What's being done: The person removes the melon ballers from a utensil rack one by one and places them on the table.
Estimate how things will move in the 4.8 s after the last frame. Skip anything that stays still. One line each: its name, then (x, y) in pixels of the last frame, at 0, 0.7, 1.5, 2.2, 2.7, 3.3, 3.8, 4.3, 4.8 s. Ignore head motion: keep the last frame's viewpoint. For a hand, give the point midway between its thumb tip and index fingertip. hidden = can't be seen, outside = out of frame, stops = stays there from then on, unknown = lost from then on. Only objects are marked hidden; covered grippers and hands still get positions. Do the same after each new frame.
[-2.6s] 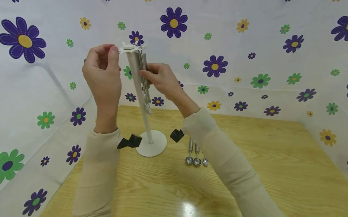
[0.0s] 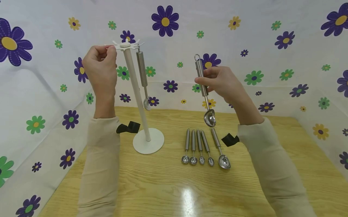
large steel melon baller: (204, 92) (217, 93) (230, 95) (234, 107) (234, 119) (236, 133) (234, 141) (231, 144) (231, 146)
right hand: (197, 82) (209, 81) (220, 83) (224, 94) (225, 109) (226, 122) (225, 129) (223, 132) (225, 137)

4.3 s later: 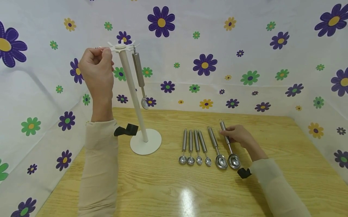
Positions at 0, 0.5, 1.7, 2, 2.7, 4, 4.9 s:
right hand: (220, 132) (222, 136) (224, 121) (226, 104) (242, 69) (186, 72) (148, 72)

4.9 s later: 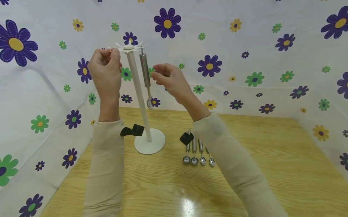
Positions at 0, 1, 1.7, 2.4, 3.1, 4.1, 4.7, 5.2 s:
large steel melon baller: (147, 81) (154, 79) (184, 75) (185, 96) (183, 123) (196, 129) (220, 132) (239, 137)
right hand: (155, 73) (150, 78) (178, 70) (180, 89) (179, 114) (191, 121) (215, 125) (232, 128)

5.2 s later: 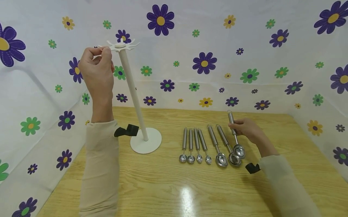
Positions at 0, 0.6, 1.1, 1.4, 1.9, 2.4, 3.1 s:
large steel melon baller: (235, 134) (241, 138) (240, 142) (240, 142) stops
right hand: (228, 125) (234, 131) (233, 134) (232, 135) (231, 135) (231, 135) (237, 123)

